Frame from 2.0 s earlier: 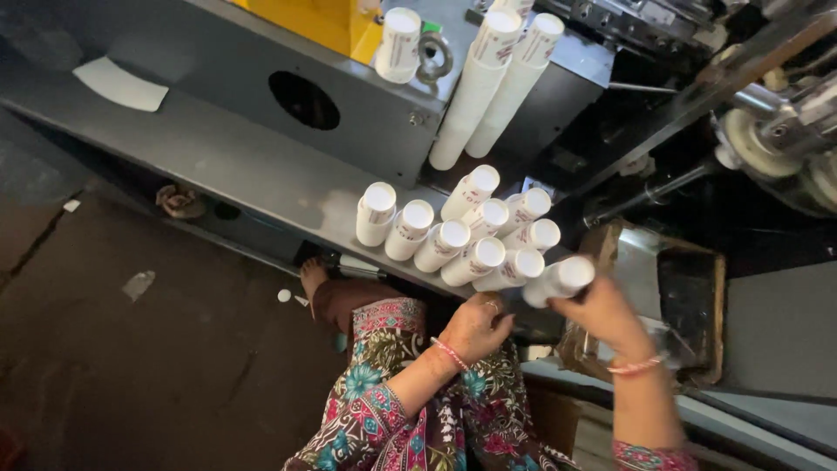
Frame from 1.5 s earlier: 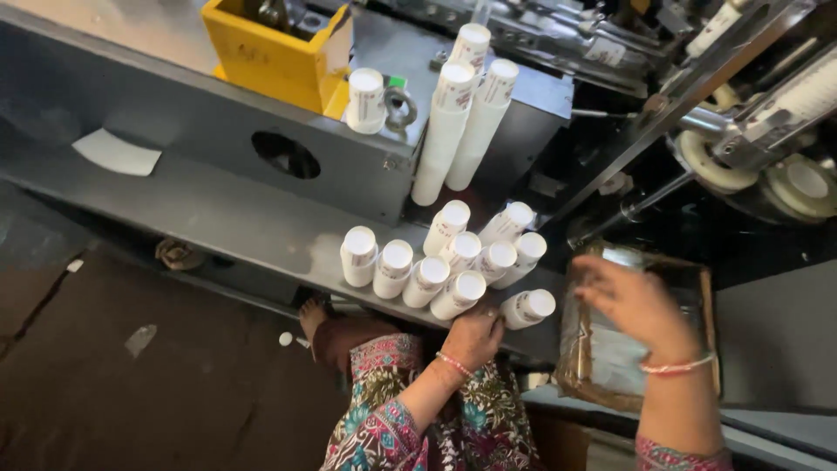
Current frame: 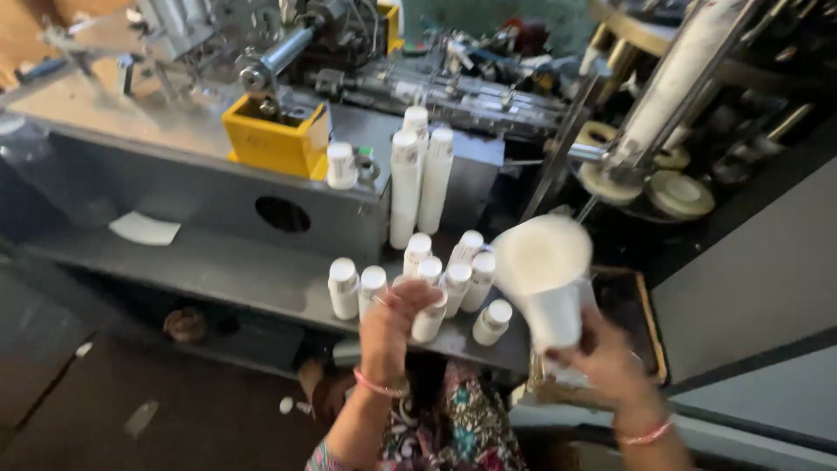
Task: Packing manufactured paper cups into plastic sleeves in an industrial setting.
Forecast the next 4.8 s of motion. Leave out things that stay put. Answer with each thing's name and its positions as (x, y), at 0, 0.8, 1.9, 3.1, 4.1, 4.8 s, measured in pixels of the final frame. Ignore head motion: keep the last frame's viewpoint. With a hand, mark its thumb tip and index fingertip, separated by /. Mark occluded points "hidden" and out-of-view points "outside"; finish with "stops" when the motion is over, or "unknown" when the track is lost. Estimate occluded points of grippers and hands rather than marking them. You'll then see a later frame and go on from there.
stack of nested paper cups: (545, 277) (468, 339) (467, 333) (475, 335) (451, 344) (509, 339)
left hand: (413, 306)/(434, 300) (439, 377)/(428, 352) (404, 383)/(413, 356) (423, 375)/(427, 360) (421, 371)/(419, 376) (408, 382)/(410, 377)
right hand: (556, 341)/(567, 296) (479, 351)/(473, 309) (437, 359)/(447, 323) (469, 364)/(473, 324) (432, 368)/(434, 335) (481, 356)/(489, 322)

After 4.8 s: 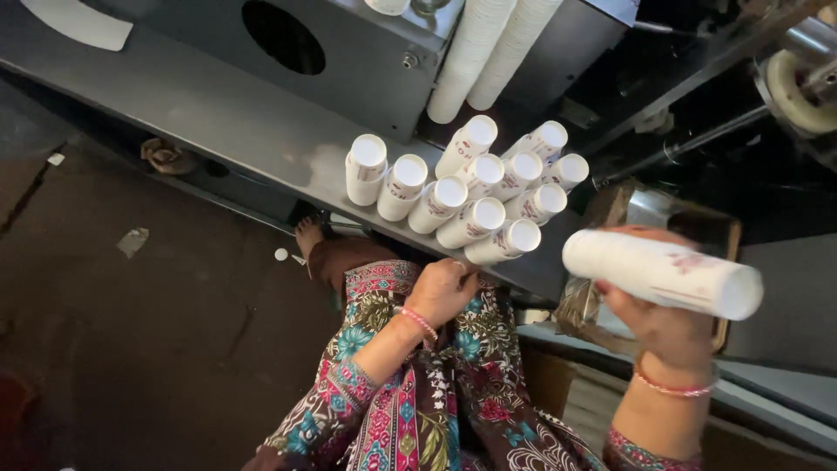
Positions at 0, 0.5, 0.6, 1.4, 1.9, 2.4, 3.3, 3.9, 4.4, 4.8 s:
stack of nested paper cups: (660, 273) (554, 281) (529, 269) (526, 253) stops
few nested paper cups: hidden hidden hidden hidden outside (579, 198) hidden hidden hidden hidden
clear plastic sleeve: hidden hidden hidden hidden hidden hidden (642, 268) outside (638, 362) (644, 394)
left hand: (477, 275)/(479, 269) (506, 268)/(501, 268) (493, 277)/(492, 274) (461, 299)/(459, 295) (460, 303)/(454, 299) (458, 300)/(450, 298) (498, 318)/(494, 320) (650, 303)/(667, 278) (616, 318)/(604, 318) (585, 336)/(588, 321)
right hand: (598, 279)/(627, 241) (541, 295)/(549, 259) (523, 287)/(528, 253) (587, 237)/(583, 214) outside (584, 197)/(601, 182) (632, 261)/(635, 250) outside (662, 347)/(647, 334) (627, 365)/(607, 357)

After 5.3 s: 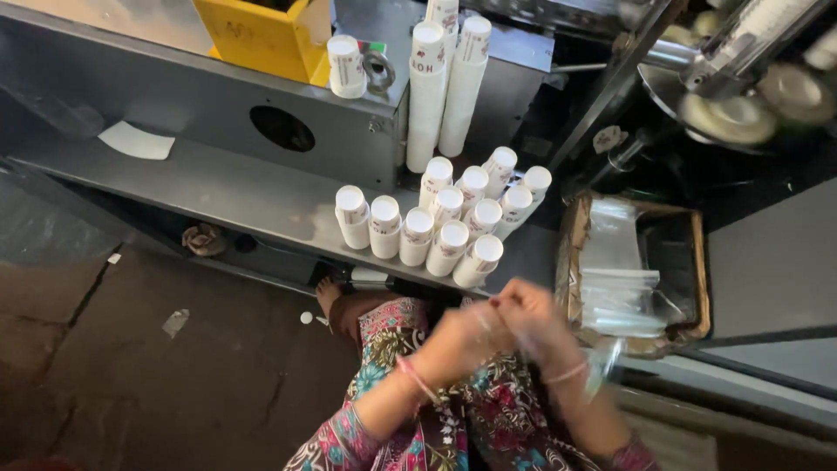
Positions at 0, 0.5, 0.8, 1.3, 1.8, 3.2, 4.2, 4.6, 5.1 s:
short stack of paper cups: (534, 187) (534, 187) (534, 187) (534, 187) (534, 187) (534, 187) (534, 197) (517, 265) (494, 263)
stack of nested paper cups: (479, 260) (483, 320) (509, 375) (523, 379) hidden hidden hidden hidden hidden
clear plastic sleeve: (549, 347) (482, 325) (506, 368) (520, 384) hidden hidden hidden hidden hidden
clear plastic sleeve: hidden hidden hidden hidden (618, 283) (526, 365) (494, 370) (499, 375) (508, 374)
left hand: (504, 351)/(506, 344) (464, 301)/(463, 299) (483, 280)/(486, 269) (534, 352)/(525, 338) (552, 305)/(544, 313) (533, 353)/(532, 325) (495, 328)/(486, 334) (496, 347)/(497, 342) (501, 343)/(521, 323)
right hand: (502, 296)/(509, 299) (496, 282)/(495, 270) (504, 303)/(500, 297) (546, 378)/(549, 360) (604, 261)/(615, 251) (530, 333)/(532, 329) (548, 208)/(549, 197) (527, 264)/(539, 247) (513, 336)/(507, 312)

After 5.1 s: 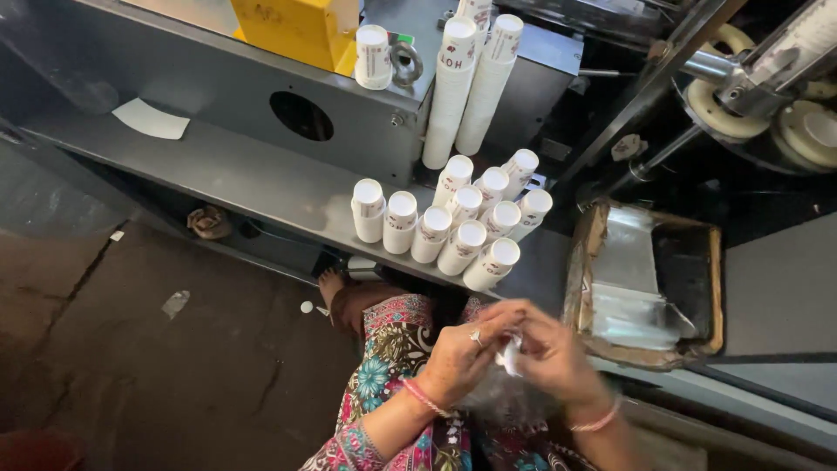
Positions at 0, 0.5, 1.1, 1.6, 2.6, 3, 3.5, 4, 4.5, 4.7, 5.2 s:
short stack of paper cups: (530, 213) (530, 213) (530, 213) (530, 213) (530, 213) (530, 213) (517, 230) (480, 268) stops
short stack of paper cups: (492, 264) (492, 264) (492, 264) (511, 381) hidden hidden hidden hidden hidden hidden hidden
clear plastic sleeve: (504, 382) (487, 398) (504, 333) (499, 370) hidden hidden hidden hidden hidden hidden hidden
clear plastic sleeve: hidden hidden hidden hidden (475, 384) (475, 355) (491, 374) (489, 397) (484, 385) (484, 388) (477, 410)
left hand: (497, 350)/(518, 330) (497, 346)/(491, 355) (473, 287)/(477, 288) (480, 287)/(483, 284) (503, 320)/(498, 320) (430, 290)/(431, 287) (468, 335)/(465, 332) (474, 368)/(488, 355) (462, 332)/(473, 318) (464, 334)/(476, 331) (478, 359)/(470, 368)
right hand: (510, 343)/(504, 319) (498, 351)/(506, 350) (512, 269)/(513, 261) (510, 307)/(507, 300) (502, 369)/(503, 332) (497, 370)/(519, 378) (526, 236)/(536, 227) (498, 288)/(512, 276) (513, 340)/(507, 348) (506, 350)/(491, 349) (490, 362)/(494, 360)

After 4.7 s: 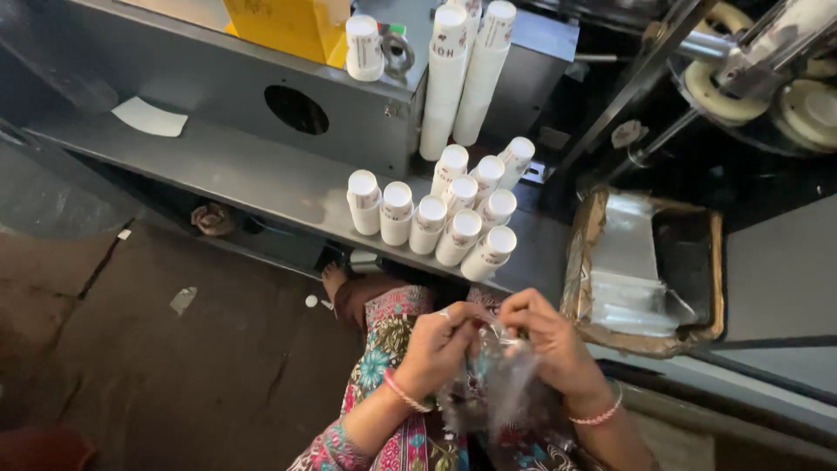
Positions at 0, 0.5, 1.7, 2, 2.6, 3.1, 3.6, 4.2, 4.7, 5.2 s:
short stack of paper cups: (489, 254) (489, 254) (512, 392) (529, 393) hidden hidden hidden hidden hidden hidden
short stack of paper cups: (497, 209) (497, 209) (497, 209) (497, 209) (497, 209) (497, 209) (511, 230) (498, 258) stops
clear plastic sleeve: (494, 379) (487, 402) (505, 384) (524, 381) hidden hidden hidden hidden hidden hidden
clear plastic sleeve: hidden hidden hidden hidden hidden (483, 347) (494, 381) (498, 371) (518, 409) (542, 299)
left hand: (474, 326)/(486, 323) (488, 351)/(480, 360) (487, 295)/(490, 287) (528, 375)/(532, 343) (535, 348)/(531, 343) (470, 313)/(473, 302) (490, 343)/(489, 338) (491, 337)/(506, 312) (501, 353)/(488, 359) (499, 290)/(503, 288)
right hand: (517, 341)/(501, 340) (501, 353)/(504, 352) (513, 316)/(511, 311) (572, 308)/(574, 301) (562, 376)/(562, 337) (509, 351)/(508, 354) (513, 243)/(522, 225) (493, 357)/(491, 333) (500, 342)/(506, 342) (531, 269)/(530, 273)

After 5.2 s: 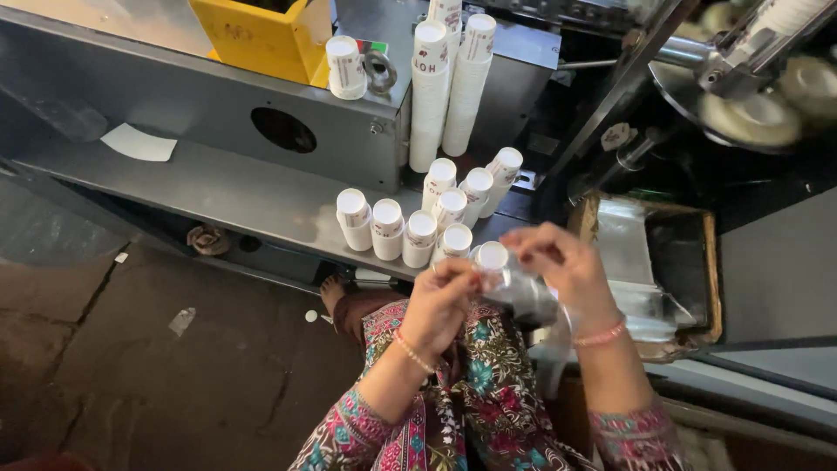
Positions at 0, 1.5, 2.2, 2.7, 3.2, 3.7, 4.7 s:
short stack of paper cups: (501, 177) (501, 177) (501, 177) (501, 177) (501, 177) (513, 194) (496, 261)
short stack of paper cups: (488, 264) (637, 406) hidden hidden hidden hidden hidden
clear plastic sleeve: (526, 298) (632, 402) hidden hidden hidden hidden hidden
clear plastic sleeve: hidden hidden (626, 287) (755, 353) (534, 342) (508, 386) (505, 376)
left hand: (483, 291)/(488, 288) (521, 336)/(527, 328) (576, 285)/(582, 285) (612, 288)/(615, 287) (520, 289)/(520, 294) (515, 350)/(498, 348) (503, 335)/(517, 318)
right hand: (513, 269)/(512, 273) (611, 389)/(619, 382) (617, 278)/(625, 277) outside/(824, 343) (549, 320)/(538, 316) (526, 190)/(521, 180) (508, 351)/(508, 326)

